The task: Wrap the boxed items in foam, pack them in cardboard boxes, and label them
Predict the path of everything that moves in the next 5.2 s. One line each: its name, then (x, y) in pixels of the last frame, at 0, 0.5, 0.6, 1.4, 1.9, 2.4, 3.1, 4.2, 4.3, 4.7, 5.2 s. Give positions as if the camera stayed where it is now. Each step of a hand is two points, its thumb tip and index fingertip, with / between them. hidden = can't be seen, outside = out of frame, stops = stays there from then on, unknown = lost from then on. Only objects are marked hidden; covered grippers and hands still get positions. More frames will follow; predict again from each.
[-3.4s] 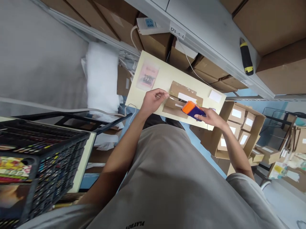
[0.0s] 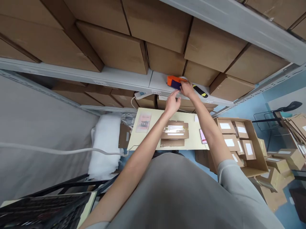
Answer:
small cardboard box with white label: (174, 133) (174, 132) (174, 133) (175, 131) (172, 126) (171, 128) (172, 124) (174, 123) (177, 123) stops
left hand: (179, 98)/(181, 91) (163, 128)/(161, 126) (168, 128)/(164, 127) (160, 124)/(158, 124) (156, 132)/(158, 135) (158, 117)/(161, 122) (161, 126)/(157, 124) (149, 124)/(149, 125) (145, 123)/(144, 123) (146, 125)/(139, 123) (142, 120)/(138, 119)
right hand: (179, 85)/(180, 81) (184, 121)/(190, 117) (180, 127)/(190, 125) (189, 129)/(189, 129) (185, 138)/(184, 137) (187, 126)/(185, 127) (182, 126)/(183, 126) (187, 127)/(187, 130) (186, 126)/(187, 130) (183, 129)/(184, 136) (181, 127)/(181, 131)

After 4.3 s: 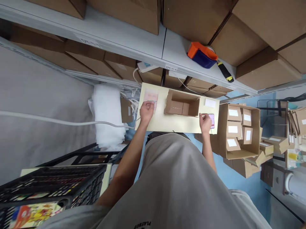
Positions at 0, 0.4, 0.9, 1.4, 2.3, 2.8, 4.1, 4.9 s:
small cardboard box with white label: (183, 104) (183, 104) (183, 104) (183, 104) (178, 103) (178, 105) (182, 107) (184, 110)
foam-wrapped pink boxed item: (151, 100) (151, 101) (150, 98) (180, 102) (178, 106) (176, 108) hidden hidden
left hand: (153, 104)/(152, 103) (152, 105)/(144, 101) (149, 100)/(144, 97) (179, 106)/(175, 100) (173, 111)/(175, 110) (171, 112)/(174, 112) (173, 107)/(170, 98) (168, 108)/(169, 107)
right hand: (200, 114)/(200, 116) (199, 118)/(197, 123) (197, 115)/(195, 119) (185, 104)/(182, 102) (186, 108)/(182, 106) (185, 111)/(182, 109) (192, 111)/(194, 103) (193, 113)/(191, 110)

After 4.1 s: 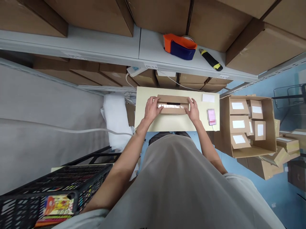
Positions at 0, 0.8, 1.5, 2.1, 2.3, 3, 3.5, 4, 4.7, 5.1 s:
orange and blue tape dispenser: (180, 47) (180, 47) (180, 45) (163, 102) (162, 106) (156, 114) (155, 120) (169, 118) (175, 102) (172, 105)
left hand: (164, 106)/(160, 97) (160, 107)/(161, 106) (167, 79)/(171, 71) (163, 113)/(161, 111) (160, 116)/(161, 114) (144, 113)/(145, 111) (147, 113)/(149, 113) (144, 109)/(144, 109) (155, 105)/(154, 106) (153, 106)/(151, 107)
right hand: (186, 107)/(187, 99) (187, 110)/(185, 107) (180, 51)/(185, 43) (162, 110)/(163, 105) (159, 115)/(161, 110) (159, 122)/(162, 119) (156, 126)/(164, 123) (169, 123)/(181, 123) (175, 108)/(187, 107) (169, 109)/(181, 109)

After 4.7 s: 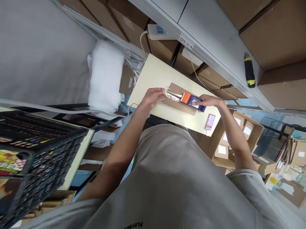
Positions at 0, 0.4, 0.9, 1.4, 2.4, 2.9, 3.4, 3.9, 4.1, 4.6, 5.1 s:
orange and blue tape dispenser: (193, 101) (188, 102) (186, 102) (185, 103) (218, 117) (209, 114) (205, 113) (233, 52) (226, 40) stops
left hand: (167, 90)/(164, 91) (163, 89)/(160, 89) (166, 93)/(163, 93) (166, 94)/(166, 93) (170, 95)/(166, 94) (168, 95)/(167, 95) (168, 94)/(165, 92) (232, 63)/(231, 63) (227, 61)/(228, 61) (171, 94)/(167, 88) (174, 96)/(171, 96)
right hand: (190, 106)/(199, 109) (183, 105)/(192, 108) (179, 106)/(190, 107) (175, 107)/(185, 109) (215, 120)/(219, 123) (204, 116)/(209, 120) (203, 116)/(203, 117) (229, 66)/(232, 56) (225, 51)/(230, 40) (196, 102)/(206, 98) unknown

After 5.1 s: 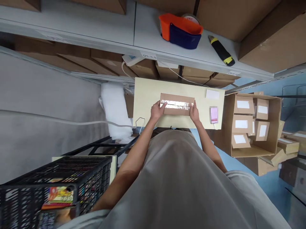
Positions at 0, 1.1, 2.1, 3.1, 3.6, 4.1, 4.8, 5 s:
small cardboard box with white label: (177, 105) (171, 103) (164, 96) stops
orange and blue tape dispenser: (181, 31) (181, 31) (178, 88) (192, 124) (200, 127) (202, 130) (197, 124) (198, 120)
left hand: (166, 102)/(164, 104) (154, 115)/(154, 109) (174, 112)/(172, 107) (188, 132)/(184, 123) (200, 141)/(197, 136) (197, 143)/(196, 136) (180, 127)/(179, 128) (171, 122)/(171, 124)

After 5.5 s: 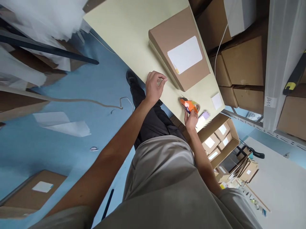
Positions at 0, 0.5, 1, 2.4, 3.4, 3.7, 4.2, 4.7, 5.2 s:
small cardboard box with white label: (179, 51) (179, 51) (185, 49) (191, 62) (177, 73) (177, 72) (173, 70) (168, 57) (170, 58)
orange and blue tape dispenser: (189, 106) (189, 106) (191, 109) (204, 97) (176, 107) (201, 112) (197, 99) (172, 101) (192, 112)
left hand: (169, 79)/(164, 80) (171, 71)/(166, 68) (192, 77)/(176, 68) (193, 79)/(184, 58) (185, 75)/(183, 57) (185, 75)/(182, 56) (178, 72)/(179, 55) (186, 88)/(185, 66) (179, 89)/(184, 69)
right hand: (186, 110)/(189, 110) (186, 109)/(189, 108) (186, 111)/(188, 111) (201, 101)/(203, 99) (174, 114)/(177, 107) (199, 117)/(202, 114) (195, 105)/(197, 100) (168, 105)/(162, 102) (189, 117)/(191, 113)

